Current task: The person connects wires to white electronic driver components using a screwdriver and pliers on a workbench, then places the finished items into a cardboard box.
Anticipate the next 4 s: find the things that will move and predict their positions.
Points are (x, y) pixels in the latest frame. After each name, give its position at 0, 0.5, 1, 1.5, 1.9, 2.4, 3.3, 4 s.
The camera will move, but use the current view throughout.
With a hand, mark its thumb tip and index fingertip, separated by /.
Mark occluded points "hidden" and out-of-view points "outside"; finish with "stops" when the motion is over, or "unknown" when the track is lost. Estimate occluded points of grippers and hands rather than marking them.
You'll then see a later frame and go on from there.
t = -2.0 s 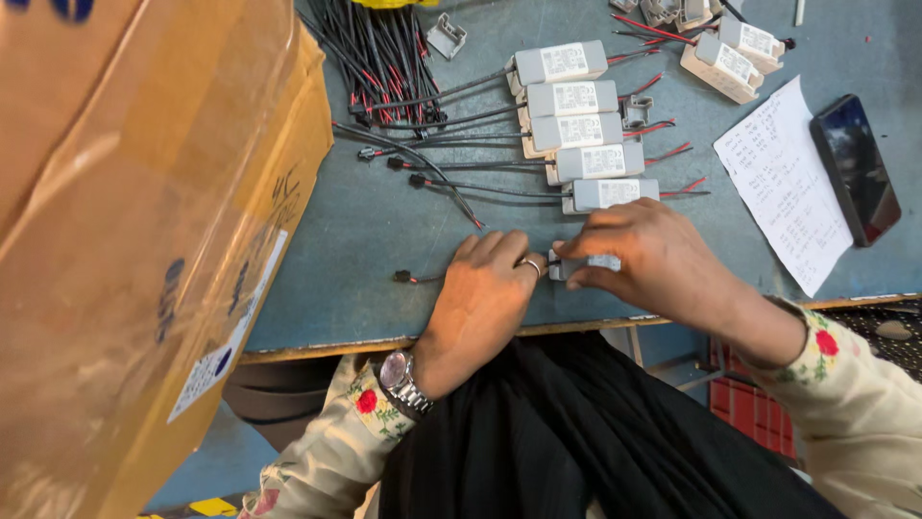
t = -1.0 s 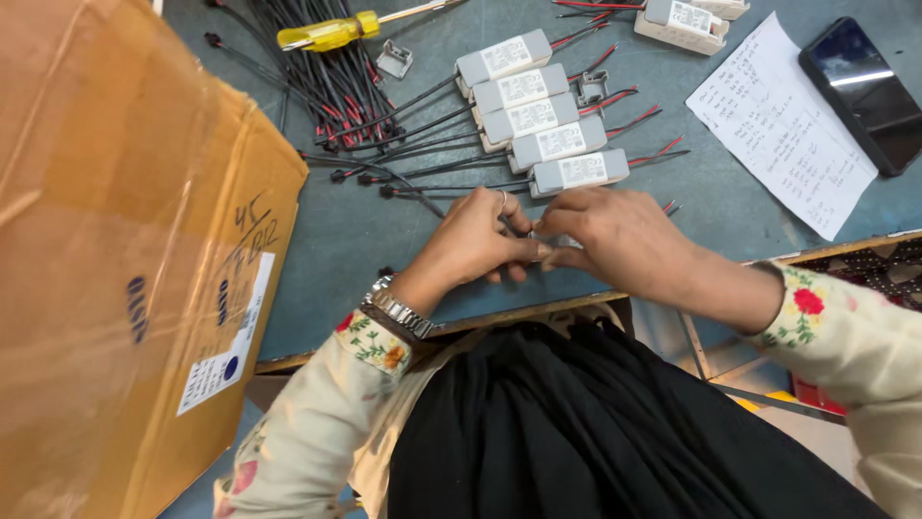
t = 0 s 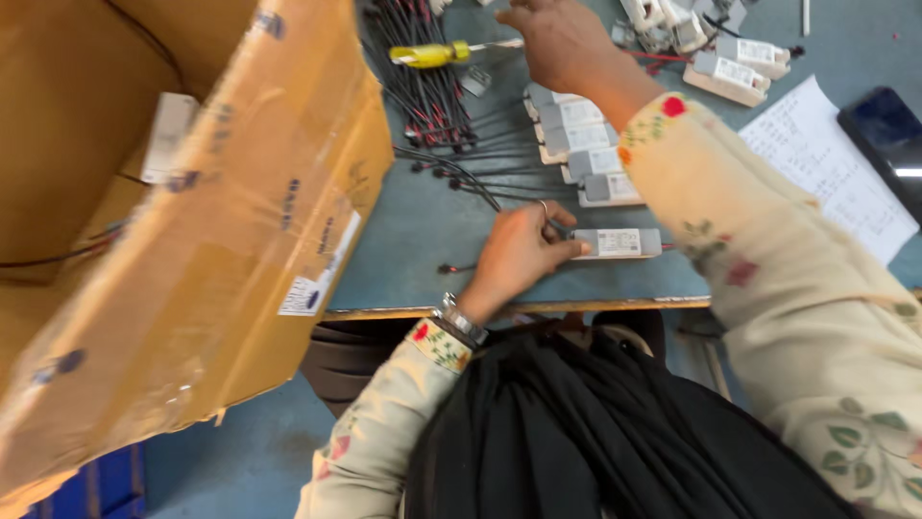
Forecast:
yellow-handled screwdriver: (458, 52) (466, 17) outside (616, 201) (731, 209) (608, 219) (651, 144) (662, 169)
grey and white driver with black cable: (615, 244) (621, 248) (633, 247) (608, 243) (607, 242) (597, 247) (623, 257) (623, 257)
left hand: (585, 250)/(565, 230) (597, 273)/(589, 230) (598, 273)/(586, 230) (567, 263)/(562, 254) (560, 260)/(553, 255) (559, 258)/(552, 253) (575, 203)/(572, 199) (576, 212)/(573, 209)
right hand: (529, 46)/(505, 22) outside outside (690, 174)/(664, 182) (676, 215)/(684, 219) (654, 205)/(649, 224) (705, 123)/(666, 144) (735, 165)/(690, 183)

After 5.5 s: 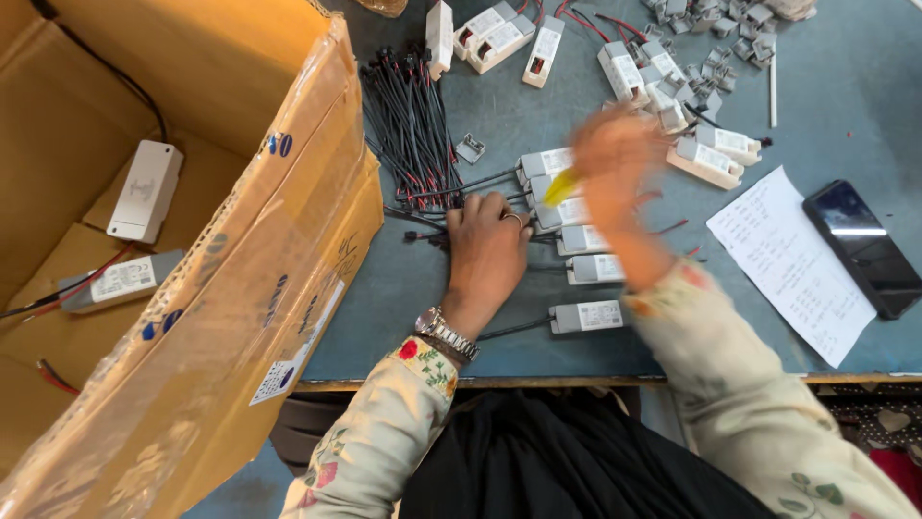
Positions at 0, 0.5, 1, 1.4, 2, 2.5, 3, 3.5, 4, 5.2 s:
yellow-handled screwdriver: (591, 164) (587, 181) (585, 171) (678, 31) (642, 99) (665, 85) (572, 68) (633, 68) (702, 96) (655, 294)
grey and white driver with black cable: (594, 316) (594, 316) (594, 316) (594, 316) (594, 316) (594, 316) (594, 316) (594, 316) (594, 316) (633, 301)
grey and white driver with black cable: (566, 213) (559, 221) (558, 217) (592, 225) stops
grey and white driver with black cable: (555, 186) (555, 186) (555, 186) (555, 186) (578, 171) (572, 177) (577, 186) stops
grey and white driver with black cable: (549, 163) (549, 163) (549, 163) (549, 163) (549, 163) (549, 163) (573, 159) (578, 145) stops
left hand: (529, 236)/(525, 224) (522, 229)/(520, 223) (521, 227)/(520, 220) (523, 170)/(512, 162) (516, 191)/(509, 190) (514, 189)/(508, 186) (513, 160)/(506, 165) (510, 158)/(501, 161) (507, 157)/(502, 159) (533, 279)/(528, 195)
right hand: (648, 135)/(617, 160) (622, 165)/(595, 186) (632, 144)/(600, 165) outside/(717, 18) (721, 83)/(666, 107) (756, 78)/(688, 91) (610, 23)/(585, 51) (689, 47)/(647, 75) (813, 72)/(732, 99) (634, 283)/(618, 295)

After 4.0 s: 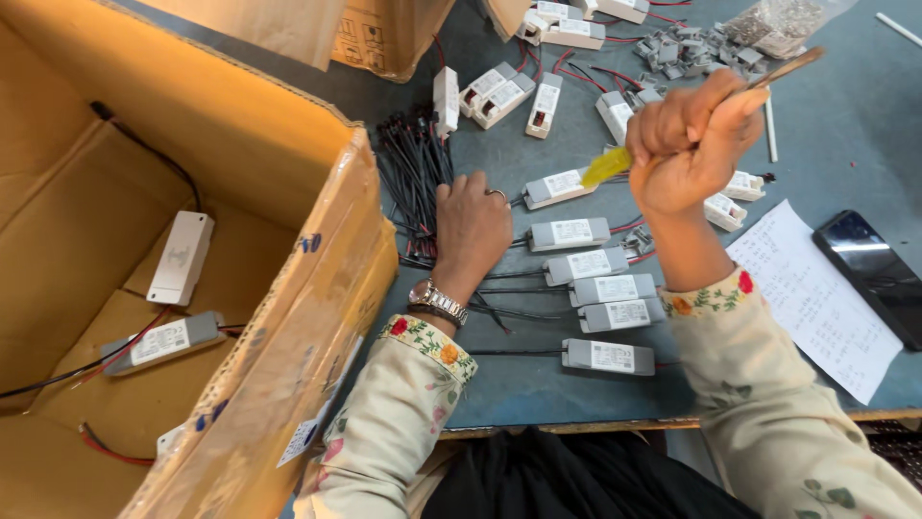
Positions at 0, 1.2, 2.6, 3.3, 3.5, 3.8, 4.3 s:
yellow-handled screwdriver: (663, 140) (656, 324) (591, 265) (599, 280) (590, 279) (643, 276) (758, 336)
grey and white driver with black cable: (608, 358) (616, 330) (607, 348) (622, 356) (623, 357) (635, 361) (616, 357)
grey and white driver with black cable: (622, 316) (622, 316) (645, 280) (651, 285) (650, 288) (661, 326) (638, 329)
grey and white driver with black cable: (614, 290) (614, 290) (623, 256) (632, 271) (632, 272) (629, 302) (617, 299)
grey and white driver with black cable: (586, 265) (586, 265) hidden (622, 256) (622, 255) (613, 277) (593, 271)
grey and white driver with black cable: (569, 234) (569, 234) (592, 228) (592, 234) (590, 240) (587, 255) (575, 248)
grey and white driver with black cable: (560, 186) (565, 189) (574, 200) (573, 212) (572, 214) (580, 218) (563, 219)
black connector cable: hidden hidden hidden (432, 343) (451, 339) (431, 369) (431, 369)
left hand: (503, 205)/(499, 207) (539, 317)/(526, 238) (447, 270)/(454, 249) (421, 304)/(423, 305) (439, 295)/(446, 281) (543, 319)/(523, 285) (513, 292)/(506, 281)
right hand: (753, 112)/(693, 139) (633, 314)/(622, 327) (538, 280)/(538, 264) (545, 306)/(542, 289) (546, 315)/(545, 289) (593, 286)/(591, 265) (711, 310)/(708, 301)

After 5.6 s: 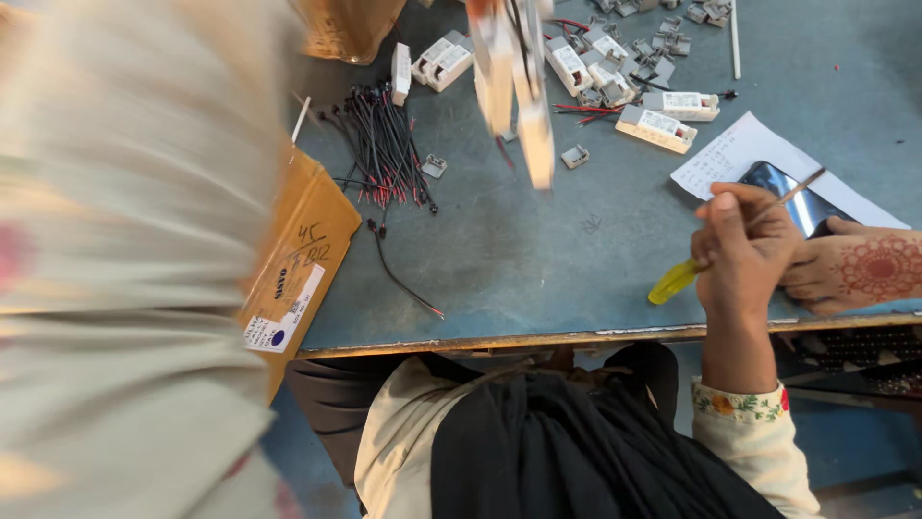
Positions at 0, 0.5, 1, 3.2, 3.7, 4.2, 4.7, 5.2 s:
yellow-handled screwdriver: (713, 254) (690, 227) (667, 218) (620, 231) (629, 232) (583, 207) (586, 252) (588, 252)
white driver with open terminal: (512, 44) (512, 44) (512, 44) (512, 44) (512, 44) (512, 44) (512, 44) (500, 30)
white driver with open terminal: (451, 63) (451, 63) (451, 63) (451, 63) (451, 63) (451, 63) (451, 63) (469, 17)
white driver with open terminal: (435, 55) (435, 55) (435, 55) (435, 55) (435, 55) (435, 55) (435, 55) (451, 99)
white driver with open terminal: (401, 72) (401, 72) (401, 72) (401, 72) (414, 51) (427, 32) (437, 15) (448, 62)
right hand: (726, 195)/(719, 193) (729, 203)/(701, 204) (676, 190)/(655, 195) (599, 216)/(597, 221) (602, 217)/(598, 219) (559, 187)/(552, 190) (559, 238)/(566, 232) (559, 234)/(563, 231)

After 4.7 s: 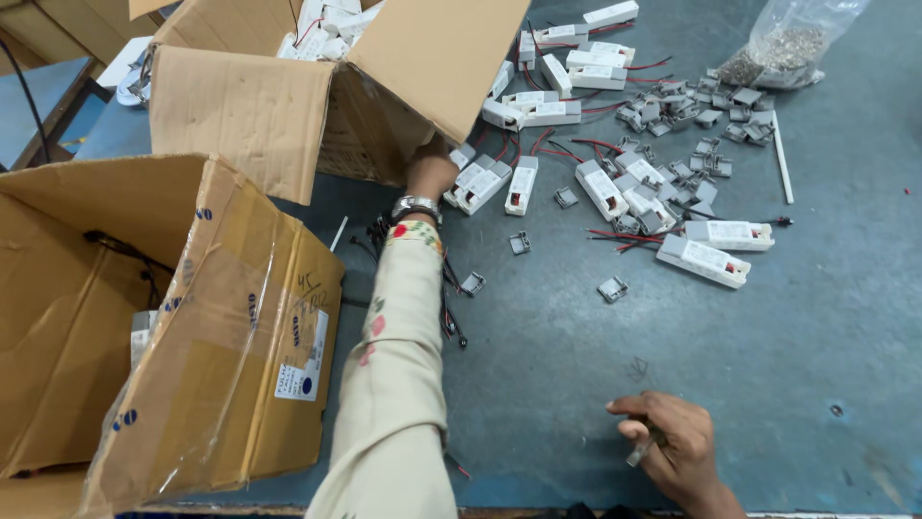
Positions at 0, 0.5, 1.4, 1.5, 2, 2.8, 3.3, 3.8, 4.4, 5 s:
yellow-handled screwdriver: (648, 438) (650, 435) (768, 441) (760, 445) (666, 385) (672, 460) (626, 452) (666, 460) (671, 460) (652, 409)
white driver with open terminal: (521, 185) (513, 183) (554, 454) (557, 459) (570, 437) (588, 436) (553, 436) (575, 416) stops
white driver with open terminal: (486, 186) (484, 178) (532, 430) (533, 433) (542, 412) (557, 407) (565, 404) (575, 388) stops
white driver with open terminal: (470, 177) (491, 262) (524, 394) (534, 398) (537, 380) (555, 379) (568, 376) (574, 360) stops
white driver with open terminal: (455, 163) (470, 212) (516, 358) (529, 362) (527, 351) (547, 354) (564, 350) (570, 334) stops
black connector cable: hidden hidden hidden hidden hidden hidden hidden hidden (421, 259) (434, 274)
left hand: (451, 153)/(446, 135) (535, 204)/(505, 157) (572, 467)/(571, 377) (571, 469)/(556, 380) (563, 450)/(547, 385) (502, 368)/(513, 336) (533, 381)/(545, 343) (435, 324)/(417, 310) (452, 260)/(439, 260) (488, 261)/(487, 252)
right hand: (616, 423)/(619, 407) (614, 416)/(615, 403) (840, 449)/(774, 437) (855, 461)/(766, 460) (645, 396)/(645, 409) (630, 473)/(639, 432) (605, 455)/(600, 426) (639, 461)/(638, 436) (643, 465)/(638, 436) (612, 407)/(605, 388)

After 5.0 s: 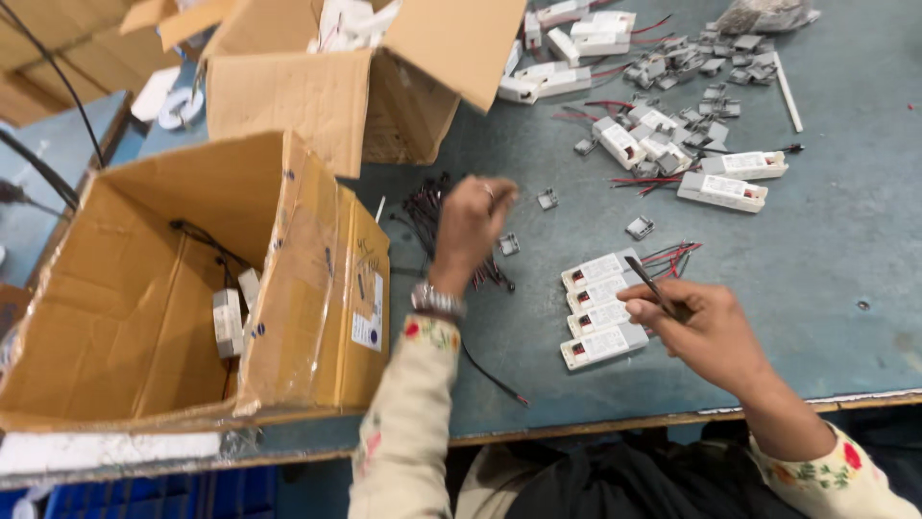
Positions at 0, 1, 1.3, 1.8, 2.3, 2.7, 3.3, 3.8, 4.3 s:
yellow-handled screwdriver: (670, 306) (703, 283) (639, 325) (681, 309) (680, 294) (685, 292) (643, 324) (691, 291) (693, 296)
white driver with open terminal: (604, 345) (604, 345) (604, 345) (604, 345) (604, 345) (604, 345) (589, 336) stops
black connector cable: (468, 209) (528, 357) (528, 364) (494, 363) (493, 370) (488, 373) (488, 369) (489, 371) (487, 361)
left hand: (516, 192)/(514, 185) (572, 336)/(569, 333) (572, 345)/(571, 337) (537, 342)/(536, 333) (538, 347)/(538, 344) (538, 352)/(533, 356) (536, 352)/(530, 360) (533, 349)/(528, 357) (532, 350)/(530, 351)
right hand: (635, 308)/(627, 296) (649, 275)/(652, 278) (596, 335)/(591, 329) (645, 292)/(639, 288) (687, 283)/(666, 257) (683, 295)/(680, 256) (630, 334)/(629, 301) (701, 318)/(716, 292) (747, 282)/(747, 266)

